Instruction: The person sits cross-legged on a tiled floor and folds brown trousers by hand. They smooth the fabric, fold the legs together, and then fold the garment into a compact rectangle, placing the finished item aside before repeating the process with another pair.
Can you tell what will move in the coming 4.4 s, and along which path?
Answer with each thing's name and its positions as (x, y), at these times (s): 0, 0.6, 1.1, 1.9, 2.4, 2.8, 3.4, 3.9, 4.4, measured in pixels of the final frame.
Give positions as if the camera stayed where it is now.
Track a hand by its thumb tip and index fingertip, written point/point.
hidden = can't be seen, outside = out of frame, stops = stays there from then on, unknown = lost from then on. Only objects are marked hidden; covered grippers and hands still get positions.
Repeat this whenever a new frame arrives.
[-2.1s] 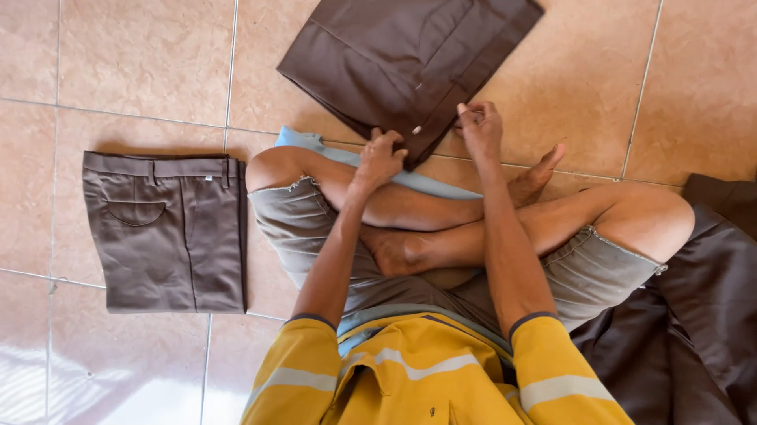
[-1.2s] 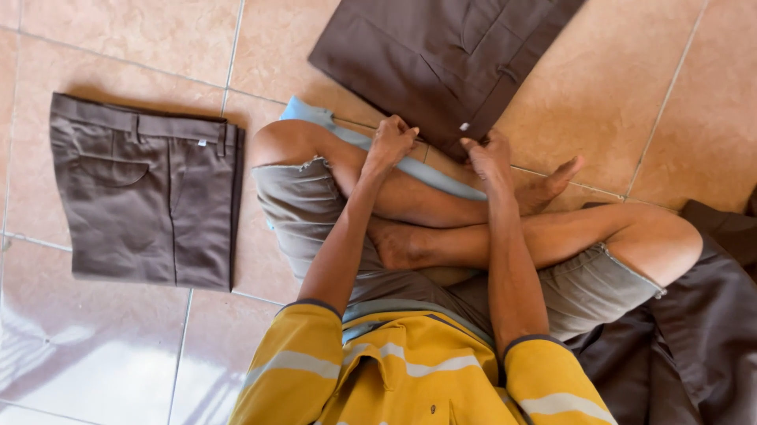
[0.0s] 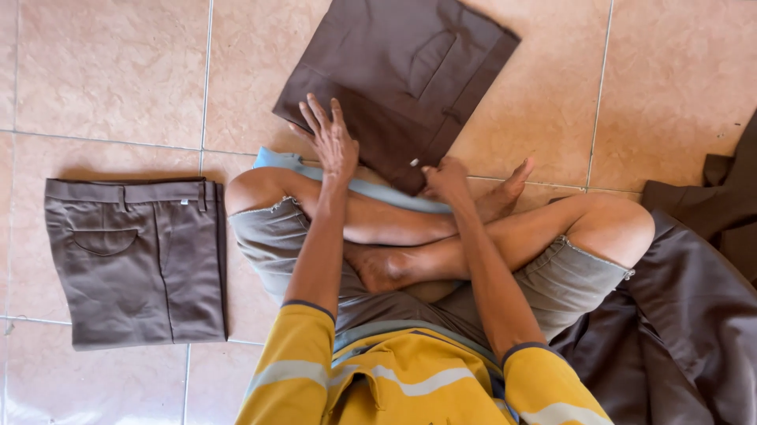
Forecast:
folded brown trousers: (396, 83) (395, 79) (415, 68) (427, 83) (426, 83) (410, 86) (413, 90) (418, 82) (408, 85)
left hand: (350, 138)/(333, 99) (373, 127)/(375, 123) (340, 117)/(326, 112) (309, 63)/(305, 69) (417, 114)/(377, 103) (385, 116)/(358, 83) (397, 110)/(368, 80) (376, 106)/(350, 78) (341, 113)/(323, 109)
right hand: (425, 170)/(431, 173) (430, 146)/(449, 149) (458, 128)/(486, 101) (444, 135)/(471, 111) (448, 137)/(474, 113) (480, 122)/(500, 128) (441, 120)/(467, 95) (459, 116)/(480, 95) (470, 114)/(498, 102)

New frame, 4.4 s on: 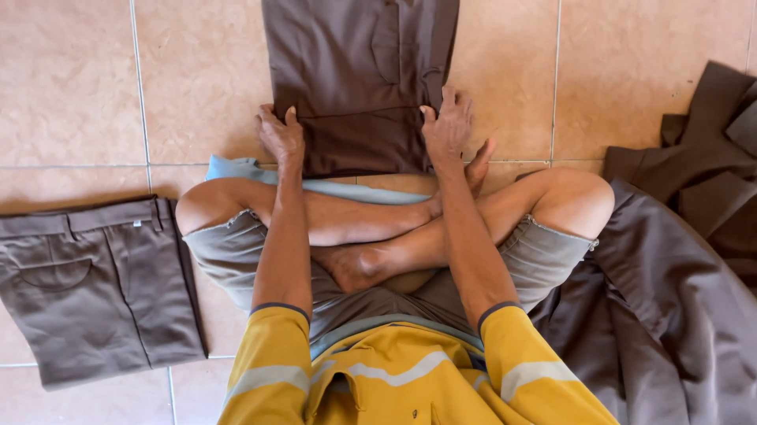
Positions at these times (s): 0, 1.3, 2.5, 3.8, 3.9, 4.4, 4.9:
folded brown trousers: (358, 73) (350, 98) outside (58, 338) stops
left hand: (292, 109)/(273, 107) (289, 111)/(279, 101) (100, 389)/(119, 386) (130, 284)/(88, 311) (162, 251)/(102, 277) (527, 205)/(515, 148) outside
right hand: (423, 100)/(452, 84) (429, 87)/(445, 76) (41, 247)/(39, 227) (181, 179)/(175, 136) (258, 166)/(268, 119) (635, 273)/(707, 269) outside

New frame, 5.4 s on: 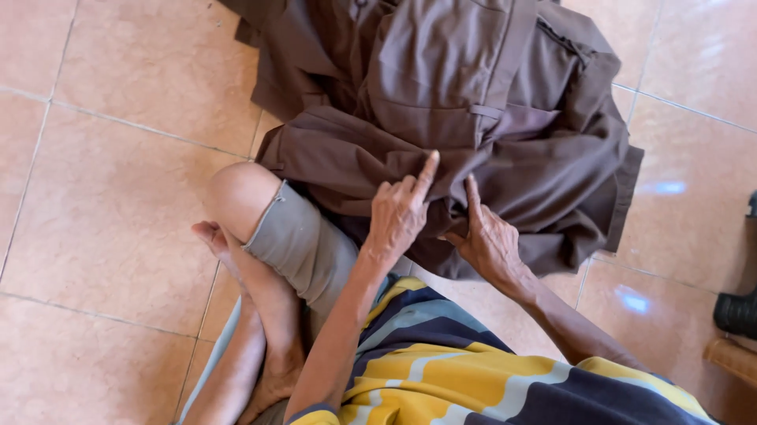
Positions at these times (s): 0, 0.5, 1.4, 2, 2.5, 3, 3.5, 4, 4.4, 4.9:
loose brown trousers: (444, 189) (399, 208) (129, 277) (151, 343) outside (81, 409) (95, 363) outside (86, 365) (82, 351)
left hand: (429, 199)/(436, 155) (373, 187)/(372, 163) outside (173, 379)/(153, 382) outside (158, 423)/(128, 424) (127, 350)/(113, 368) outside (174, 370)/(142, 377) (113, 399)/(118, 398)
right hand: (445, 238)/(474, 180) (386, 212)/(399, 199) (69, 360)/(2, 358) (223, 314)/(175, 293) outside (177, 361)/(139, 337) (184, 323)/(166, 291) (190, 359)/(181, 350) (217, 347)/(217, 341) (153, 287)/(134, 282)

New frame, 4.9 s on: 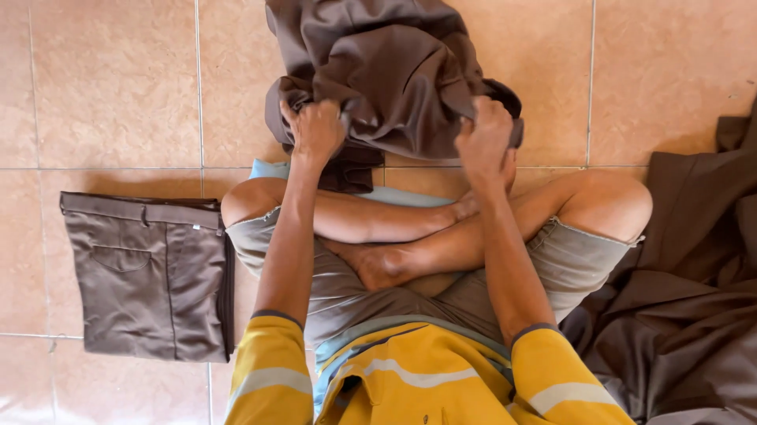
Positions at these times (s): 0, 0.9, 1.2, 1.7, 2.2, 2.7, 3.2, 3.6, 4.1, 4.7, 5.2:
loose brown trousers: (384, 83) (348, 147) (367, 115) (359, 114) (369, 110) (369, 116) (355, 112) (349, 107) (351, 119) (348, 118) (376, 105)
left hand: (333, 120)/(333, 123) (294, 82)/(287, 93) (254, 73)/(246, 63) (358, 153)/(322, 123) (364, 144)/(336, 121) (418, 117)/(393, 133) (348, 107)/(347, 128) (422, 147)/(410, 97) (249, 91)/(258, 108) (256, 56)/(263, 72) (493, 112)/(494, 114)
right hand: (461, 129)/(468, 111) (440, 176)/(413, 149) (525, 104)/(528, 93) (419, 146)/(432, 147) (473, 141)/(490, 138) (507, 127)/(509, 95) (401, 152)/(414, 160) (430, 149)/(425, 136) (417, 202)/(415, 177) (370, 221)/(396, 217) (502, 148)/(495, 134)

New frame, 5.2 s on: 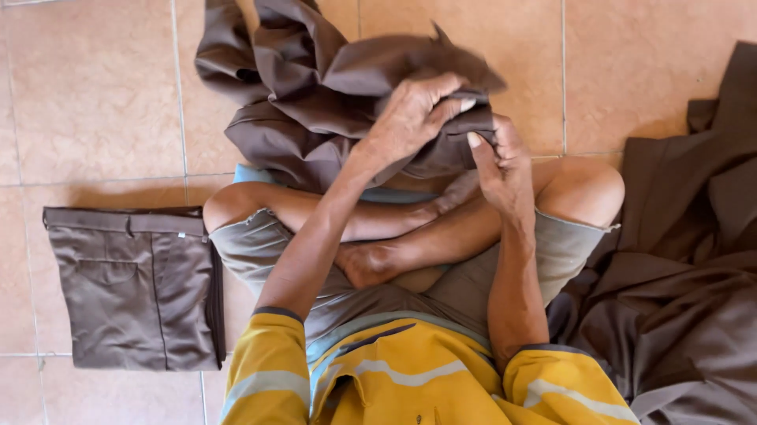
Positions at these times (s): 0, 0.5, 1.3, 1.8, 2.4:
loose brown trousers: (349, 100) (325, 100) (404, 56) (372, 75) (384, 83)
left hand: (463, 101)/(464, 102) (432, 79)/(413, 71) outside (210, 131)/(191, 147) (212, 145)/(215, 138)
right hand: (474, 136)/(467, 123) (454, 125)/(465, 122) (471, 86)/(485, 65) (435, 153)/(435, 122) (470, 75)/(464, 72)

